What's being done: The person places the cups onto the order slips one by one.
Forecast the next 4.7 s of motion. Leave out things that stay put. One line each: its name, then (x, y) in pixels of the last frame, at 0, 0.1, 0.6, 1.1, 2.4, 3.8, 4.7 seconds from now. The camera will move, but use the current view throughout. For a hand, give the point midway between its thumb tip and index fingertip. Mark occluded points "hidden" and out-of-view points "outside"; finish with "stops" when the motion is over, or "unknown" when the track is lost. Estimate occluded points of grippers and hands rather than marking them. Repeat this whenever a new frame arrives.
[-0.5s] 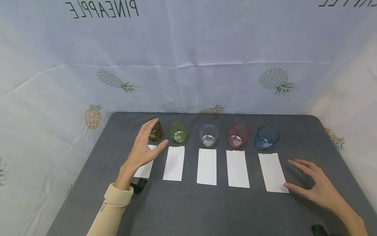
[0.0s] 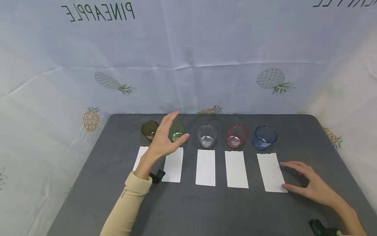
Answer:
blue glass cup: (265, 138) (265, 138) (265, 138) (265, 138) (265, 138) (268, 136) (278, 142)
left hand: (183, 124) (187, 123) (211, 123) (235, 124) (274, 134) (272, 136) (284, 143)

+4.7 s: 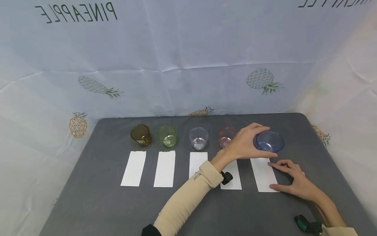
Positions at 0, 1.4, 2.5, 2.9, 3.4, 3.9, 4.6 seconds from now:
blue glass cup: (269, 142) (272, 162) (270, 165) stops
left hand: (275, 143) (277, 164) (276, 167) (276, 167) (276, 167) (277, 166) (266, 152)
right hand: (271, 177) (274, 180) (274, 180) (273, 181) (274, 181) (274, 178) (284, 169)

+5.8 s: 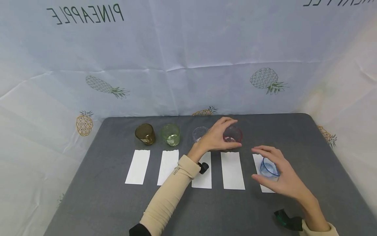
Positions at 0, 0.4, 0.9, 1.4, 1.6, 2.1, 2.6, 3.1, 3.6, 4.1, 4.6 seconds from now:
pink glass cup: (233, 136) (233, 136) (233, 136) (233, 136) (233, 136) (233, 136) (232, 133) (234, 132) (236, 135) (235, 143) (236, 151)
left hand: (241, 133) (237, 134) (237, 135) (236, 135) (236, 135) (237, 135) (237, 132) (239, 131) (241, 137) (240, 145) (241, 154)
right hand: (254, 166) (236, 175) stops

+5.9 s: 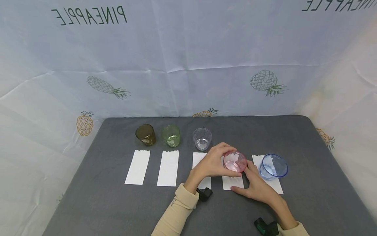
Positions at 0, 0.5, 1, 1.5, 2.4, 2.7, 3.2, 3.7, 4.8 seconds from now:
left hand: (240, 165) (240, 166) (240, 166) (240, 166) (232, 158) (223, 148) (210, 134) (205, 130) unknown
right hand: (233, 176) (234, 176) (233, 177) (234, 176) (234, 167) (231, 168) (214, 171) (200, 175) (203, 177)

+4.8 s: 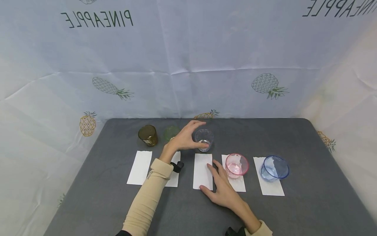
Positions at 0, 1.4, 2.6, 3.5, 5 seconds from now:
clear glass cup: (204, 140) (203, 138) (203, 151) (203, 162) (203, 163)

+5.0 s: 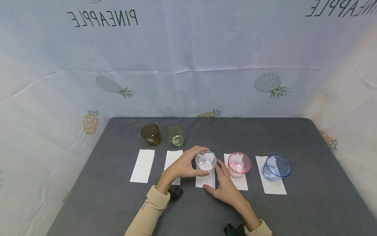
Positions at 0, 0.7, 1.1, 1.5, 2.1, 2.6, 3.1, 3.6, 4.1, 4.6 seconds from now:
left hand: (209, 163) (205, 161) (187, 153) (174, 142) (170, 135) (172, 132) (175, 132) stops
right hand: (208, 176) (208, 168) (200, 169) (187, 168) (174, 171) (167, 173) (169, 173) (172, 172) stops

